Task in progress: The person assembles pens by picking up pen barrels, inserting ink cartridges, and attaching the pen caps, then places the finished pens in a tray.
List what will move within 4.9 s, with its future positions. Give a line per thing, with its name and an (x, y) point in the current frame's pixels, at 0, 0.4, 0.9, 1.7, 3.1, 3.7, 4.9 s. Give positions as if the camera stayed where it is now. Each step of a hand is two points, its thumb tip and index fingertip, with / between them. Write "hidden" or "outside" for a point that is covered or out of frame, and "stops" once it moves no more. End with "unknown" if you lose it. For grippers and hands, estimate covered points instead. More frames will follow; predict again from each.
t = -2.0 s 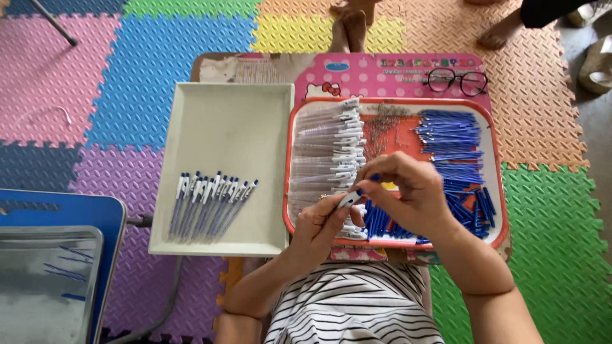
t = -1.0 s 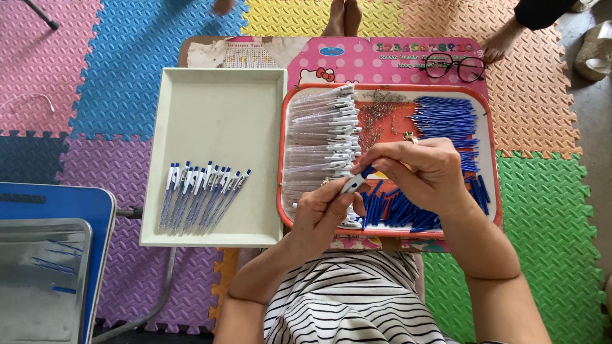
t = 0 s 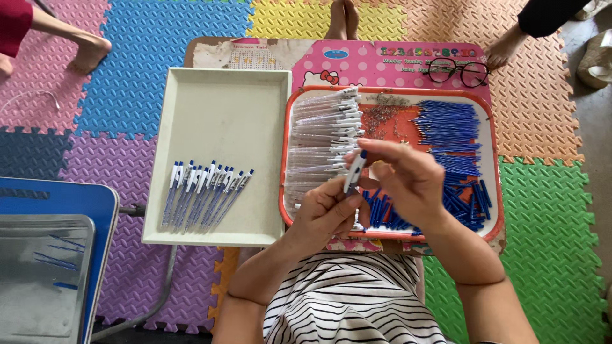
clear pen barrel with white clip: (351, 178) (359, 183) (361, 184) (368, 185) (366, 170) stops
blue pen plunger cap: (363, 154) (374, 161) (376, 162) (384, 161) (380, 144) (376, 143) (374, 146)
left hand: (357, 197)/(370, 184) (361, 203)/(376, 190) (363, 203)/(377, 191) (372, 205)/(386, 193) (372, 186)/(383, 170) (369, 179)/(384, 168) (366, 178)/(381, 164)
right hand: (370, 166)/(355, 144) (373, 154)/(371, 147) (372, 156)/(373, 152) (380, 158)/(387, 152) (383, 174)/(386, 137) (356, 185)/(378, 125) (358, 184)/(379, 136)

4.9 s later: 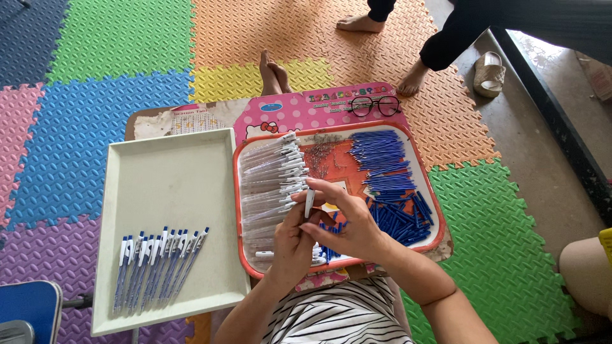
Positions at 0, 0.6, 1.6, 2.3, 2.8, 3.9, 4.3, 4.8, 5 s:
clear pen barrel with white clip: (308, 208) (308, 210) (197, 228) (199, 242) hidden hidden hidden (197, 260) (197, 260)
blue pen plunger cap: (312, 187) (312, 191) (200, 207) (204, 222) hidden hidden hidden (209, 228) (209, 228)
left hand: (312, 216)/(323, 201) (312, 219)/(318, 204) (201, 233)/(196, 217) (211, 242)/(208, 224) (206, 246)/(207, 222) (206, 240)/(203, 225) (198, 245)/(192, 232) (301, 211)/(312, 204) (324, 175)/(331, 172)
right hand: (305, 223)/(310, 179) (304, 227)/(309, 186) (364, 214)/(381, 173) (388, 215)/(402, 179) (395, 215)/(411, 182) (400, 214)/(415, 180) (407, 218)/(420, 185) (370, 241)/(364, 220) (388, 193)/(381, 175)

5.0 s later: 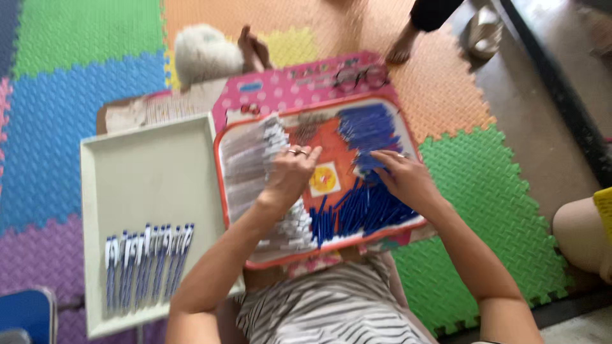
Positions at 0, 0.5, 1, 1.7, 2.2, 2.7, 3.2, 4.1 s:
left hand: (310, 157)/(318, 154) (322, 143)/(324, 143) (320, 140)/(322, 141) (330, 152)/(334, 142) (323, 142)/(322, 137) (317, 141)/(316, 132) (308, 138)/(309, 129) (291, 125)/(299, 118)
right hand: (377, 171)/(369, 154) (380, 144)/(370, 136) (380, 141)/(374, 139) (341, 146)/(338, 141) (331, 134)/(327, 126) (323, 134)/(318, 130) (314, 141)/(306, 133) (308, 136)/(311, 131)

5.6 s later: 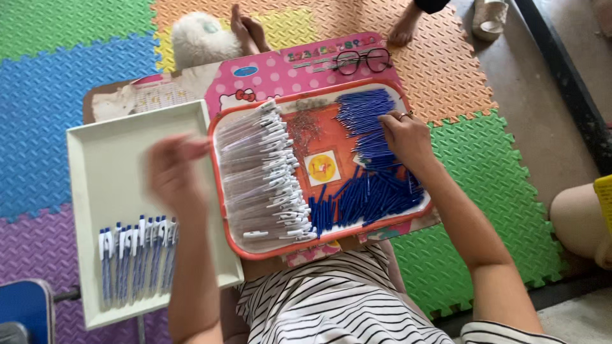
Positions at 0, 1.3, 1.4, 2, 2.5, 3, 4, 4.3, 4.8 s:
blue ink cartridge: hidden (420, 204) (408, 212) (385, 209) (373, 208) (339, 200) (450, 129) (420, 138) (356, 182)
left hand: (198, 149)/(192, 139) (323, 219)/(317, 211) (326, 224)/(321, 216) (323, 225)/(318, 219) (328, 224)/(328, 221) (332, 228)/(311, 196) (268, 189)/(277, 179) (271, 193)/(276, 187) (299, 210)/(303, 202)
right hand: (381, 126)/(377, 120) (406, 213)/(405, 207) (410, 217)/(409, 209) (391, 212)/(389, 206) (374, 211)/(374, 205) (353, 190)/(348, 192) (464, 133)/(458, 120) (431, 139)/(426, 130) (366, 181)/(361, 173)

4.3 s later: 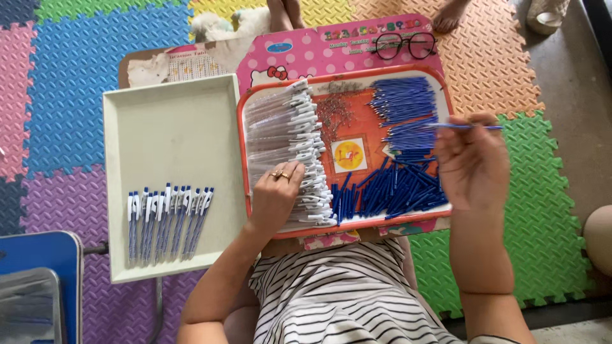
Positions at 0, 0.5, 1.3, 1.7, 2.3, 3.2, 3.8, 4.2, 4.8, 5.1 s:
blue ink cartridge: (467, 126) (391, 166) (311, 202) (300, 213) (299, 215) hidden hidden hidden hidden hidden
clear pen barrel with white clip: hidden (316, 187) (312, 198) (296, 207) (296, 204) (351, 202) (358, 211) (363, 210) (365, 171) (360, 172)
blue pen plunger cap: hidden hidden hidden hidden (366, 179) (400, 176) (392, 181) (387, 183) (380, 138) (376, 143)
left hand: (296, 169)/(302, 164) (329, 188)/(334, 181) (315, 183)/(310, 165) (286, 191)/(281, 168) (296, 189)/(292, 164) (363, 218)/(370, 192) (361, 225)/(376, 198) (364, 223)/(380, 196) (371, 177)/(387, 159) (362, 183)/(380, 156)
right hand: (479, 127)/(475, 117) (402, 166)/(397, 157) (318, 173)/(304, 150) (390, 162)/(384, 153) (371, 180)/(369, 178) (422, 174)/(409, 169) (403, 172)/(398, 164) (389, 180)/(385, 172) (410, 98)/(405, 93) (416, 114)/(397, 85)

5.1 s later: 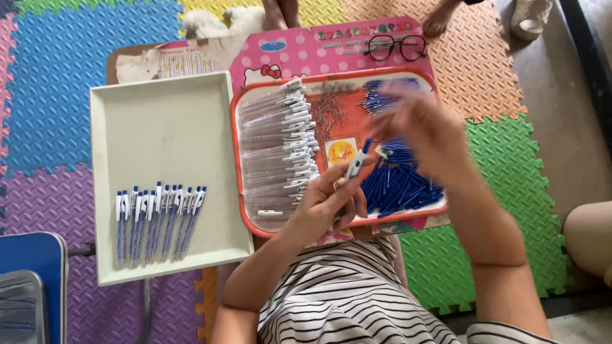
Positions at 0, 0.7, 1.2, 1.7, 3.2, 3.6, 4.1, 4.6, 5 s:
clear pen barrel with white clip: (351, 174) (356, 200) (356, 185) (351, 179) (344, 189) (344, 197) (333, 183) (329, 192) (320, 184)
blue pen plunger cap: (366, 145) (370, 181) (368, 160) (357, 156) (353, 167) (356, 177) (341, 165) (339, 171) (327, 161)
left hand: (353, 184)/(370, 159) (362, 218)/(376, 202) (365, 208)/(371, 173) (354, 202)/(360, 170) (343, 211)/(351, 185) (346, 212)/(355, 189) (331, 205)/(343, 184) (332, 207)/(338, 180) (325, 203)/(333, 183)
right hand: (404, 118)/(386, 90) (373, 184)/(366, 173) (354, 200)/(369, 137) (345, 194)/(366, 131) (334, 205)/(365, 138) (362, 159)/(302, 173) (315, 207)/(298, 167) (344, 156)/(300, 205) (314, 196)/(292, 184)

